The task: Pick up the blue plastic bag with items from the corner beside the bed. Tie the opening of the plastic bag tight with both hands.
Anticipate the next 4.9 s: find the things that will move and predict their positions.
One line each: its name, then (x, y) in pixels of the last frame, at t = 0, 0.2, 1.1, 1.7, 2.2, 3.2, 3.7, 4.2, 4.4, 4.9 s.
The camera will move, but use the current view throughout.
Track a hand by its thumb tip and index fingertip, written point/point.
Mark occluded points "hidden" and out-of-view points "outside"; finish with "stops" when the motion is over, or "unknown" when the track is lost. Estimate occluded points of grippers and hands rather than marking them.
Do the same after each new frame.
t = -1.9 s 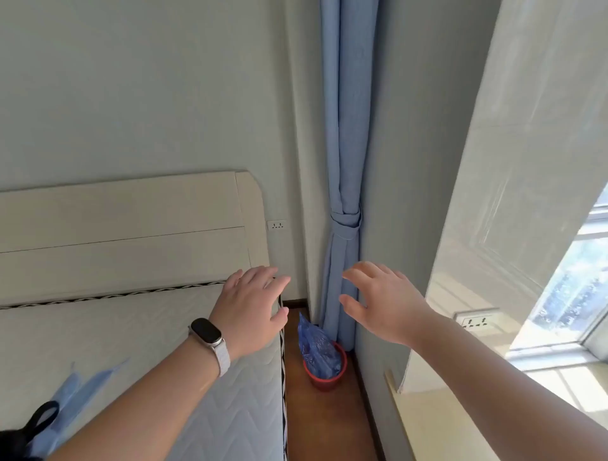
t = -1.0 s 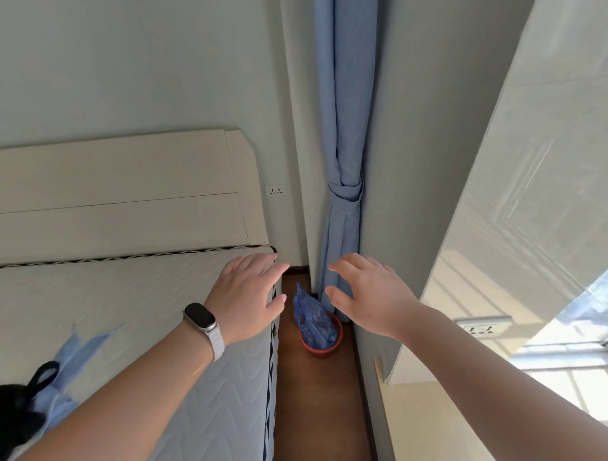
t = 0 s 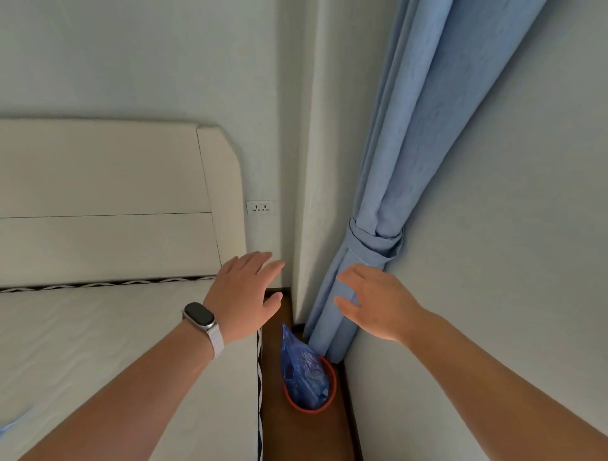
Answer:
blue plastic bag with items: (305, 373) (305, 373) (305, 373) (302, 365) (303, 374) (304, 312) (317, 266) (316, 264) (311, 263) (323, 259)
left hand: (279, 293)/(280, 263) (277, 280)/(277, 255) (283, 320)/(278, 310) (290, 352)/(282, 349) (286, 348)/(285, 351) (302, 278)/(304, 276) (305, 205)/(306, 207) (311, 178)/(318, 184) (314, 184)/(320, 186) (332, 187)/(337, 170)
right hand: (336, 296)/(338, 275) (326, 278)/(326, 261) (308, 307)/(313, 306) (306, 348)/(309, 342) (292, 351)/(294, 351) (310, 282)/(306, 288) (322, 210)/(318, 222) (336, 193)/(337, 201) (337, 191)/(337, 192) (339, 176)/(331, 181)

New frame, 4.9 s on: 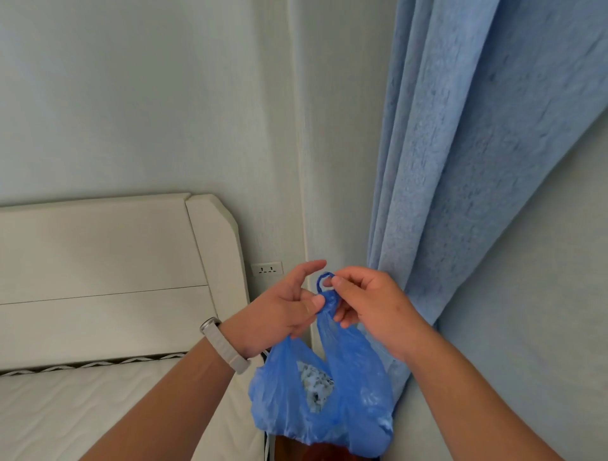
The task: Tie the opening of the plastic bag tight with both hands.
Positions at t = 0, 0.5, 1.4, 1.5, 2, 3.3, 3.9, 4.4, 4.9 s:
blue plastic bag with items: (323, 388) (313, 386) (334, 404) (341, 408) (349, 398) (312, 391) (313, 361) (292, 361) (275, 376)
left hand: (323, 301)/(331, 268) (317, 301)/(312, 304) (332, 327)/(311, 317) (325, 323)/(306, 316) (318, 312)/(292, 317) (307, 295)/(301, 297) (262, 292)/(265, 296) (228, 315)/(232, 319) (215, 320)/(209, 335)
right hand: (334, 280)/(323, 289) (324, 308)/(315, 290) (329, 297)/(323, 295) (322, 304)/(315, 306) (320, 319)/(311, 312) (324, 293)/(317, 301) (355, 279)/(350, 288) (377, 283)/(367, 286) (355, 296)/(350, 304)

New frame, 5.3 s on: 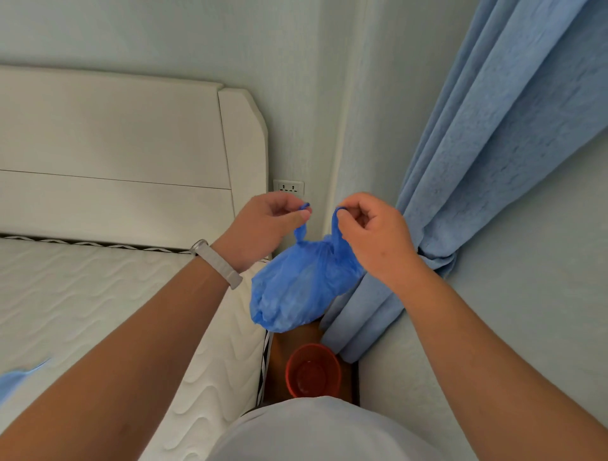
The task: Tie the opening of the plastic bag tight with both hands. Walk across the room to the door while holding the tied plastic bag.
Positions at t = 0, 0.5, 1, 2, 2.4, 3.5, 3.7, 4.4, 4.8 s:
blue plastic bag with items: (304, 280) (336, 292) (314, 301) (325, 317) (285, 368) outside outside hidden hidden
left hand: (307, 210)/(308, 216) (319, 206)/(323, 209) (354, 209)/(360, 213) (297, 170)/(306, 185) (258, 185)/(270, 203) unknown
right hand: (341, 211)/(338, 216) (325, 217)/(327, 207) (308, 254)/(324, 214) (298, 259)/(312, 265) (263, 282)/(277, 289) outside outside unknown

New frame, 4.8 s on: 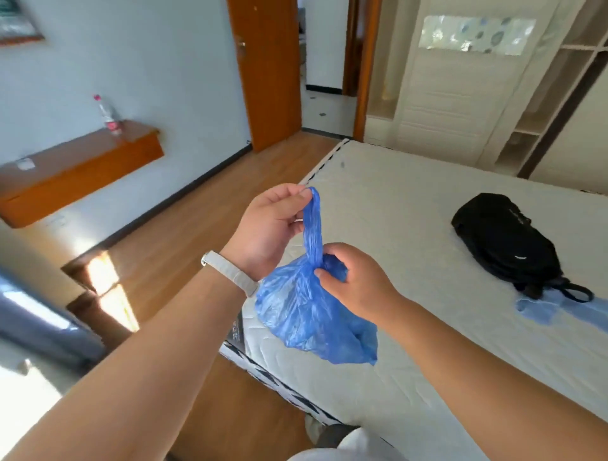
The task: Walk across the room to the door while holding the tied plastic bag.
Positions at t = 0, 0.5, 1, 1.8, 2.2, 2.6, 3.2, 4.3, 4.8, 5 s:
blue plastic bag with items: (312, 312) (215, 282) (178, 231) (112, 212) (72, 189) (62, 181) (66, 150) (129, 121) (140, 116) (149, 114)
left hand: (311, 195)/(316, 202) (188, 194)/(192, 196) (154, 168)/(157, 173) (92, 162)/(94, 162) (58, 149)/(61, 148) (54, 139)/(55, 137) (59, 114)/(62, 114) (134, 90)/(137, 90) (152, 87)/(151, 85) (161, 86)/(160, 84)
right hand: (318, 272)/(315, 256) (215, 256)/(210, 245) (176, 223)/(170, 217) (117, 206)/(115, 202) (84, 187)/(83, 183) (75, 176)/(73, 174) (79, 149)/(77, 145) (145, 123)/(147, 120) (156, 117)/(160, 114) (164, 116)/(167, 113)

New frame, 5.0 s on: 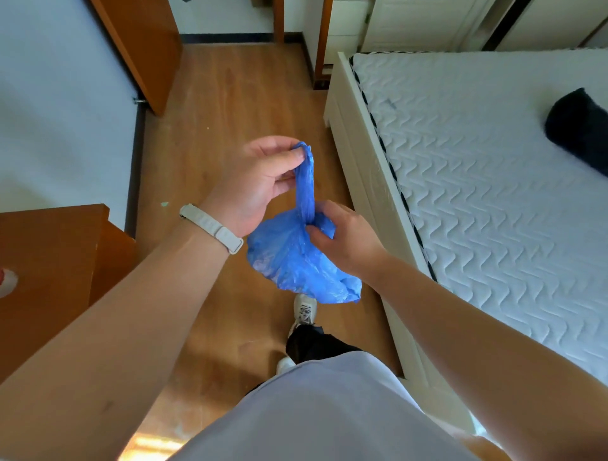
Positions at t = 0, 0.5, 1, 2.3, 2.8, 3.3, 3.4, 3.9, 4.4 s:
blue plastic bag with items: (299, 257) (273, 158) (242, 89) outside outside outside outside outside outside
left hand: (302, 156)/(309, 152) (270, 69)/(276, 63) (235, 2)/outside outside outside outside outside outside outside
right hand: (311, 228)/(306, 213) (281, 147)/(278, 136) (251, 83)/(248, 75) outside outside outside outside outside outside

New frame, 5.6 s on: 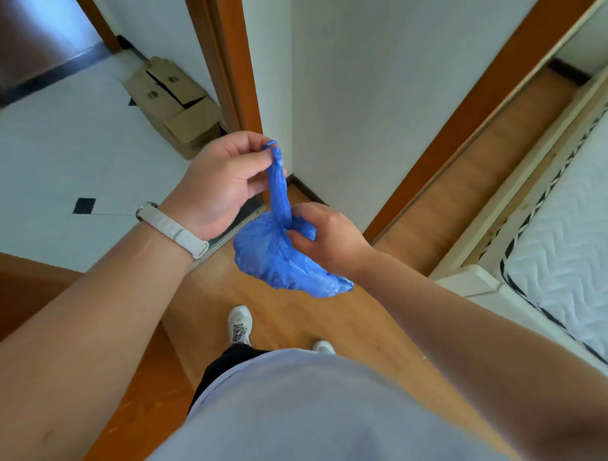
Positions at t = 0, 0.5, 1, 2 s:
blue plastic bag with items: (282, 256) (192, 172) (225, 155) (290, 136)
left hand: (273, 155)/(278, 153) (200, 73)/(200, 67) (239, 69)/(240, 63) (304, 104)/(306, 100)
right hand: (291, 230)/(284, 215) (223, 162)/(224, 154) (247, 146)/(249, 141) (298, 145)/(300, 146)

